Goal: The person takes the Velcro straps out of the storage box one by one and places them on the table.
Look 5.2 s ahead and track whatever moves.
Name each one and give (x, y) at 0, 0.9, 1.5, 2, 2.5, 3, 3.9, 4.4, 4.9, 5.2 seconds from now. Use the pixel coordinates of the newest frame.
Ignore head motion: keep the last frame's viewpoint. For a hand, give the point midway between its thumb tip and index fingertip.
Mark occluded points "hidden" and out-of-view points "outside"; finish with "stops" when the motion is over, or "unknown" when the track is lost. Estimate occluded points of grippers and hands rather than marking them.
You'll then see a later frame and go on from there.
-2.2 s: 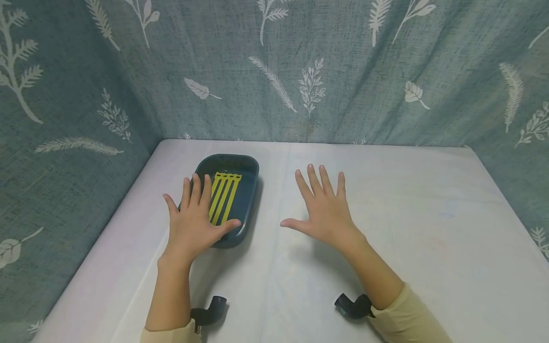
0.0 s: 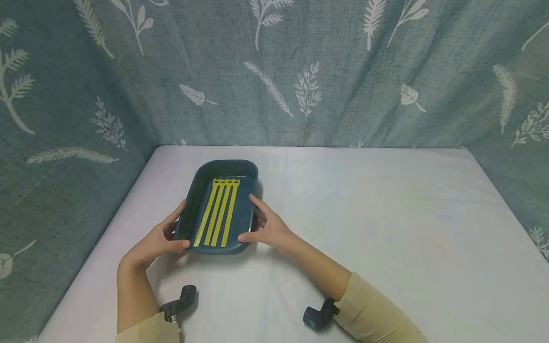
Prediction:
dark teal storage box: (217, 207) (227, 207) (239, 206) (251, 205) (263, 205) (277, 205) (299, 208) (310, 211) (319, 212) (319, 212)
yellow Velcro strap: (207, 212) (215, 212) (226, 211) (236, 209) (246, 209) (259, 210) (278, 212) (288, 215) (295, 216) (296, 216)
yellow Velcro strap: (214, 212) (224, 212) (234, 211) (244, 209) (255, 209) (267, 209) (287, 212) (296, 215) (303, 216) (304, 217)
yellow Velcro strap: (221, 212) (231, 212) (241, 212) (251, 210) (262, 210) (274, 210) (294, 213) (304, 216) (311, 217) (312, 217)
yellow Velcro strap: (230, 213) (239, 213) (249, 212) (259, 211) (270, 210) (283, 211) (303, 214) (312, 217) (320, 218) (321, 218)
left hand: (184, 220) (193, 221) (203, 220) (215, 218) (227, 217) (240, 216) (260, 220) (270, 223) (278, 223) (280, 221)
right hand: (239, 214) (248, 215) (259, 215) unknown

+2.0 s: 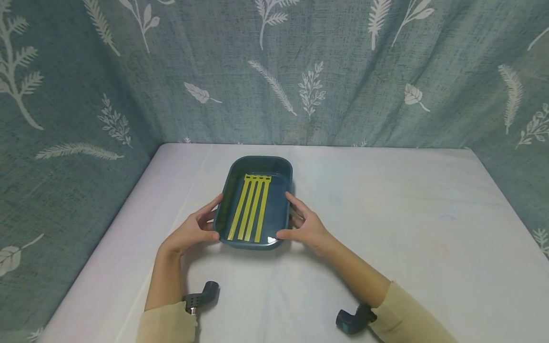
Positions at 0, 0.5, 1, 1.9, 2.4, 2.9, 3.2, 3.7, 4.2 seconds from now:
dark teal storage box: (254, 203) (266, 203) (280, 203) (302, 207) (313, 210) (321, 211) stops
yellow Velcro strap: (239, 207) (250, 206) (263, 207) (281, 210) (291, 213) (298, 214) stops
yellow Velcro strap: (247, 207) (259, 206) (270, 207) (290, 210) (299, 214) (306, 215) stops
yellow Velcro strap: (254, 208) (265, 207) (277, 208) (297, 211) (307, 215) (314, 216) stops
yellow Velcro strap: (262, 209) (273, 208) (286, 209) (305, 212) (315, 215) (322, 217) stops
left hand: (218, 215) (230, 214) (243, 214) (263, 218) (273, 221) (280, 221) stops

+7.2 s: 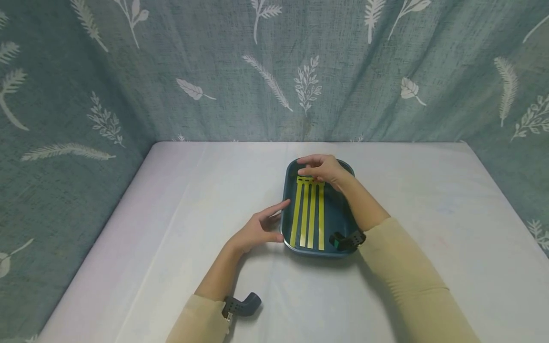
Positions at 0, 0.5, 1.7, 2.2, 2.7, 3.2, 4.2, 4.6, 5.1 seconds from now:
yellow Velcro strap: (297, 212) (297, 212) (295, 211) (291, 199) (297, 187) (300, 174) (324, 156) (344, 155) (374, 179)
right hand: (291, 167) (290, 177) (289, 186) (286, 171) (287, 161) (292, 153) (319, 133) (338, 132) (364, 156)

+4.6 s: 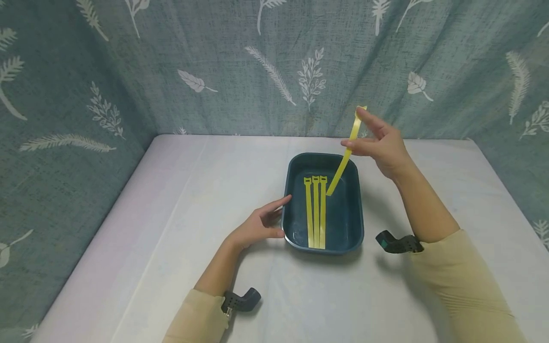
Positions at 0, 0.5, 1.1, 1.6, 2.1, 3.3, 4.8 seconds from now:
yellow Velcro strap: (348, 151) (380, 178) (401, 207) (389, 205) (382, 203) (375, 209) (375, 187)
right hand: (342, 127) (369, 153) (386, 183) (374, 181) (368, 177) (363, 188) (363, 168)

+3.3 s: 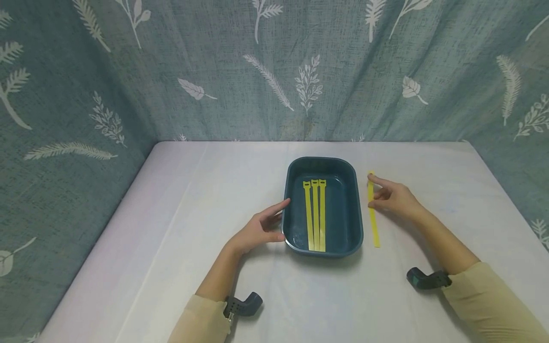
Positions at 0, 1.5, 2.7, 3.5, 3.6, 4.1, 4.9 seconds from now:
yellow Velcro strap: (372, 210) (370, 187) stops
right hand: (361, 190) (361, 170) (320, 148) (299, 172) (298, 176) (298, 188) (294, 191)

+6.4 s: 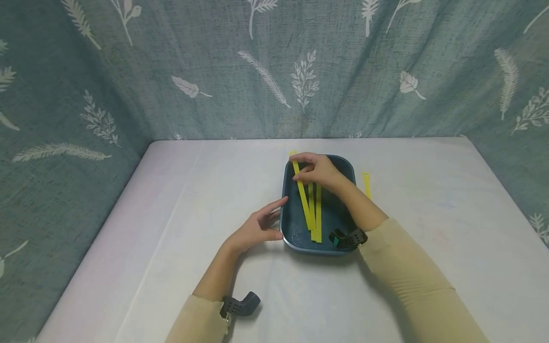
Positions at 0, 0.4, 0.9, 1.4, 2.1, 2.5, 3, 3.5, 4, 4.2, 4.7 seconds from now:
yellow Velcro strap: (302, 191) (299, 182) (299, 179) (301, 181) (300, 181) (299, 177) (301, 177) (294, 185) (298, 180) (299, 180) (303, 172)
yellow Velcro strap: (319, 208) (313, 202) (308, 216) stops
right hand: (285, 169) (289, 161) (287, 160) (285, 173) (290, 183) (290, 183) (290, 181) (286, 190) (288, 193) (288, 194) (294, 187)

